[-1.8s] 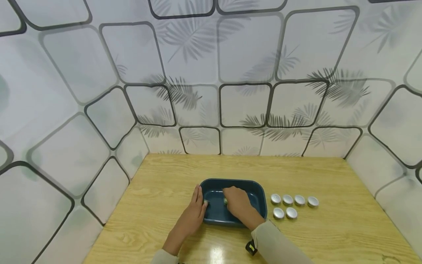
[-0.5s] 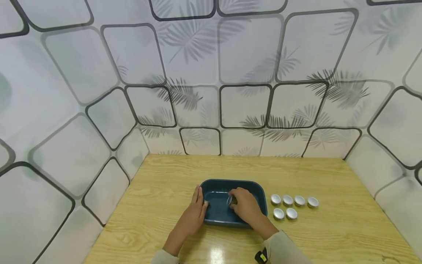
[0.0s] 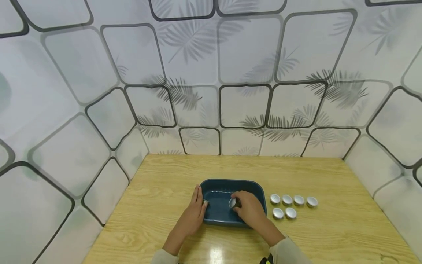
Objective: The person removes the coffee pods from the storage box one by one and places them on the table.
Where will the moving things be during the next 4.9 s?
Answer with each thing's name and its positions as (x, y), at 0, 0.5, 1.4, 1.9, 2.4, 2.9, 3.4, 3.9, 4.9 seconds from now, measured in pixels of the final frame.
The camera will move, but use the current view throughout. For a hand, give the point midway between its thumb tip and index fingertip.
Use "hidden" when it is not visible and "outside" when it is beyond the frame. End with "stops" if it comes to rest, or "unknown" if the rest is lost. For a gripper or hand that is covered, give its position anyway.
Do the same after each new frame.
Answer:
small white-topped coffee pod: (233, 203) (236, 208) (245, 211) (256, 214) (268, 216) (279, 215) (291, 216) (302, 217) (308, 213)
right hand: (232, 204) (236, 208) (243, 212) (254, 214) (265, 216) (276, 215) (289, 217) (300, 217) (306, 214)

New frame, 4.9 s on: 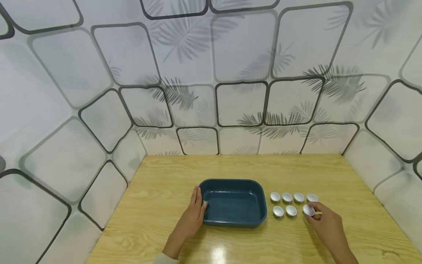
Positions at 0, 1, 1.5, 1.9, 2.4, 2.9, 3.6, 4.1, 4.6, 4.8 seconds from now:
right hand: (306, 211) (303, 213) (303, 211) (303, 212) (306, 213) (312, 215) (298, 207) (281, 205) (264, 204) (257, 203)

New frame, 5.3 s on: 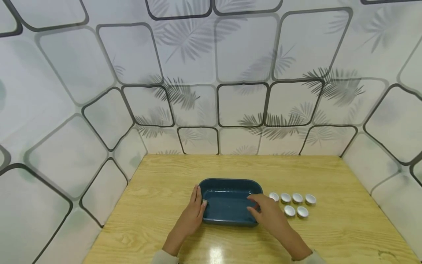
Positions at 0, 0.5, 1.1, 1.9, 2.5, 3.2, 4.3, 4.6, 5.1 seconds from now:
right hand: (247, 204) (236, 206) (223, 204) (213, 203) (207, 200) (205, 202) (207, 203) (208, 202) (211, 201)

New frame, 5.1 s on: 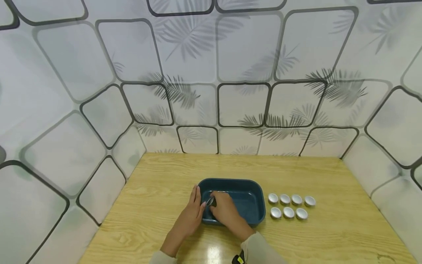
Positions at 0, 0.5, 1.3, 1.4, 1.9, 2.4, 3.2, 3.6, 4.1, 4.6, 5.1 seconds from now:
small white-topped coffee pod: (211, 202) (217, 202) (226, 202) (228, 203) (240, 200) (253, 204) (277, 214) (293, 217) (306, 216) (314, 215) (318, 216)
right hand: (210, 201) (217, 202) (225, 202) (227, 202) (240, 201) (250, 204) (275, 213) (291, 217) (303, 217) (311, 216) (315, 216)

